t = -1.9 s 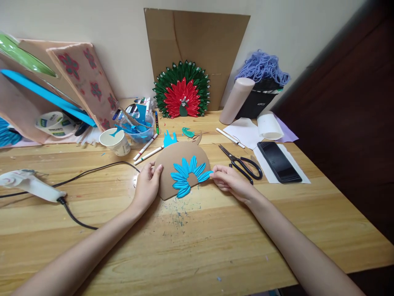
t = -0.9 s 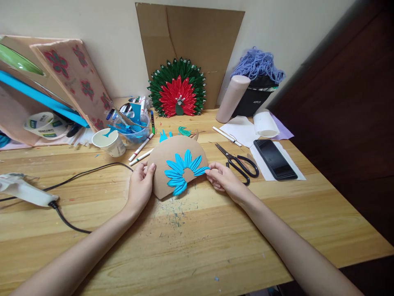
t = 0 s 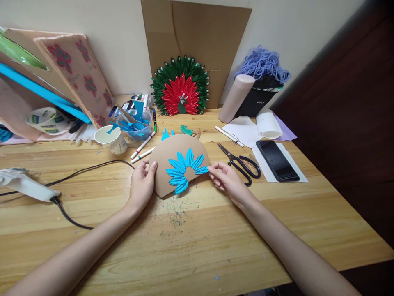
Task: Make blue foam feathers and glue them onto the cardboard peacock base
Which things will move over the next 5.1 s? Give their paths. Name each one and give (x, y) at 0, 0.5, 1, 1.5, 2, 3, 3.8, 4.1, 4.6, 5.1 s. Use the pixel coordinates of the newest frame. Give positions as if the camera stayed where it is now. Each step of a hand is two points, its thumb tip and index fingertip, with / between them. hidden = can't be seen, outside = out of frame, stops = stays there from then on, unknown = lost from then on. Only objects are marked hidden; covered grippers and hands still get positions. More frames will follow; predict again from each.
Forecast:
cardboard base with blue feathers: (179, 165) (179, 165) (180, 166) (182, 167) (183, 167) (181, 165) (186, 173) (198, 178) stops
blue foam sheet: (167, 135) (167, 135) (167, 135) (167, 135) (167, 135) (167, 135) (167, 135) (168, 154) (162, 128) (145, 133)
left hand: (158, 162)/(158, 159) (159, 161)/(158, 159) (159, 162)/(159, 159) (162, 163)/(161, 161) (161, 164)/(161, 161) (158, 162)/(159, 160) (167, 162)/(169, 163) (167, 151)/(164, 155) (164, 125)/(160, 124) (155, 131)/(149, 121)
right hand: (208, 167)/(213, 172) (207, 166)/(212, 170) (205, 168)/(212, 167) (200, 172)/(201, 167) (199, 171)/(202, 170) (225, 155)/(223, 157) (233, 151)/(229, 153) (230, 153)/(227, 155) (218, 166)/(217, 157) (198, 165)/(204, 151)

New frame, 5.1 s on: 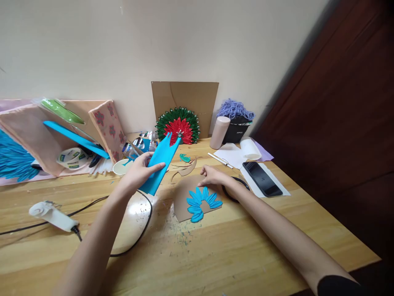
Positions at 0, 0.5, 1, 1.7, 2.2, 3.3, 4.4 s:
cardboard base with blue feathers: (196, 198) (187, 183) (181, 165) stops
blue foam sheet: (159, 165) (146, 157) (186, 184) (185, 206) (182, 205) (179, 213) (179, 213)
left hand: (166, 163)/(160, 156) (153, 154)/(151, 148) (193, 181)/(189, 175) (175, 203)/(171, 193) (172, 206)/(173, 199) (181, 182)/(182, 187) (174, 177)/(177, 184)
right hand: (198, 187)/(201, 175) (198, 169)/(202, 168) (204, 154)/(199, 160) (191, 190)/(194, 187) (206, 176)/(203, 178) (182, 186)/(179, 172) (191, 174)/(178, 195)

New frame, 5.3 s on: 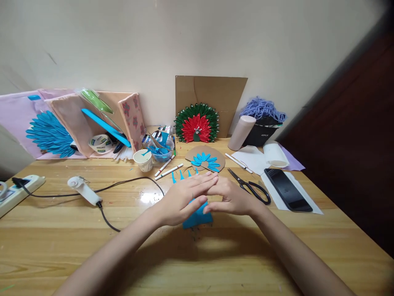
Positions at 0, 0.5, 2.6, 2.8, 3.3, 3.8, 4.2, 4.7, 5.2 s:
blue foam sheet: (198, 210) (198, 210) (198, 210) (198, 210) (194, 202) (192, 186) (195, 163) (197, 167) (200, 175)
black scissors: (249, 186) (249, 186) (249, 186) (249, 186) (249, 186) (246, 187) (254, 178) (255, 185) (251, 193)
white marker with green tip: (169, 171) (169, 171) (167, 167) (179, 173) (230, 187) (236, 187) stops
left hand: (207, 200)/(221, 181) (204, 182)/(212, 186) (170, 226)/(183, 208) (178, 182)/(176, 173) (194, 194)/(178, 187) (192, 180)/(191, 185) (202, 167)/(200, 170) (204, 167)/(210, 172) (208, 178)/(202, 176)
right hand: (204, 214)/(198, 204) (202, 199)/(199, 194) (181, 162)/(180, 165) (192, 168)/(189, 169) (221, 183)/(219, 185) (248, 191)/(250, 186) (251, 185)/(254, 182) (260, 181)/(237, 188) (270, 188)/(232, 202)

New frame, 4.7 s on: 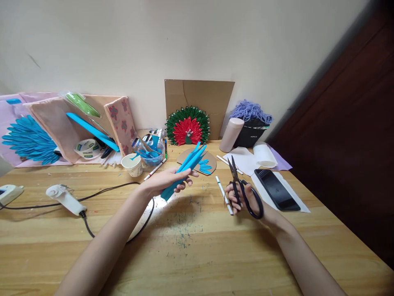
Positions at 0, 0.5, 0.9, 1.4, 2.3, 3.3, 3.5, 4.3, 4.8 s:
blue foam sheet: (183, 171) (188, 179) (190, 181) (184, 180) (182, 183) (186, 186) (185, 184) (188, 193) (187, 195)
black scissors: (240, 187) (234, 195) (225, 205) (221, 205) (216, 206) stops
jagged blue foam offcut: hidden hidden hidden hidden hidden hidden (212, 169) (216, 179) (215, 180)
left hand: (192, 170)/(198, 176) (196, 182)/(191, 179) (196, 185)/(193, 179) (191, 183)/(187, 179) (185, 183)/(186, 173) (189, 184)/(188, 169) (189, 182)/(188, 168) (194, 193)/(192, 177) (192, 196)/(192, 180)
right hand: (247, 183)/(226, 191) (255, 190)/(220, 206) (237, 206)/(212, 217) (224, 207)/(216, 217) (226, 208)/(209, 218) (222, 206)/(207, 216) (215, 207)/(209, 216) (222, 202)/(206, 217) (219, 202)/(206, 219)

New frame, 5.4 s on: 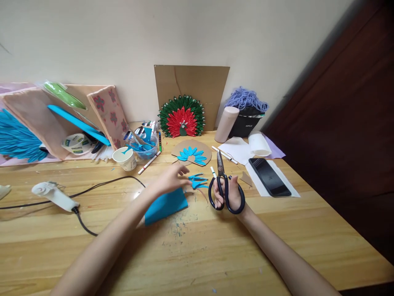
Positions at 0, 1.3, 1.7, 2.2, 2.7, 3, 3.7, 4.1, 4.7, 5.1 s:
blue foam sheet: (167, 204) (165, 202) (170, 195) (193, 191) (193, 184) stops
black scissors: (224, 183) (236, 170) (237, 177) stops
white marker with green tip: (214, 175) (214, 175) (214, 175) (231, 186) (229, 198) (262, 185) (220, 185) (216, 182) (218, 187) (216, 182)
small white marker cap: hidden hidden hidden hidden (208, 194) (164, 184) (160, 169) stops
left hand: (190, 181)/(188, 172) (166, 189)/(163, 182) (173, 186)/(172, 187) (196, 182)/(202, 184) (210, 197)/(206, 197) (168, 181)/(164, 187) (199, 192)/(205, 184) stops
right hand: (237, 176)/(215, 190) (230, 174)/(234, 175) (227, 178)/(223, 175) (225, 178)/(223, 178) (218, 190)/(212, 190) (246, 180)/(236, 181) (211, 193)/(213, 193) (211, 193)/(213, 193) (213, 200)/(214, 200) (212, 193)/(214, 194)

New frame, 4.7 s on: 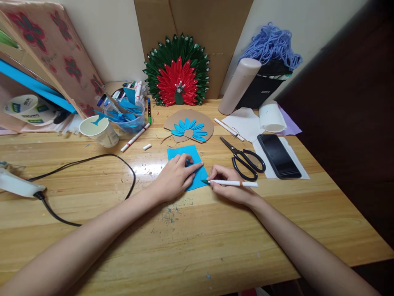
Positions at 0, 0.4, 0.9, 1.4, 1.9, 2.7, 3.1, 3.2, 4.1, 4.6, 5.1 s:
white marker with green tip: (231, 183) (232, 177) (234, 180) (241, 175) (230, 180) (240, 169) (237, 170) (238, 172) (277, 177) (247, 132) (248, 130)
small white marker cap: (147, 146) (147, 146) (147, 146) (147, 146) (147, 146) (147, 146) (168, 150) (171, 150) (202, 166) hidden hidden
left hand: (196, 175)/(204, 165) (195, 175)/(204, 165) (195, 175)/(203, 164) (195, 174)/(203, 164) (195, 175)/(204, 164) (189, 167)/(197, 155) unknown
right hand: (211, 183)/(213, 183) (211, 176)/(213, 176) (214, 178)/(217, 178) (218, 176)/(223, 180) (209, 175)/(212, 177) (218, 165)/(219, 166) (220, 162)/(214, 158) (219, 164)/(214, 160) (225, 169)/(220, 167) (244, 139)/(224, 132) (242, 162)/(245, 156)

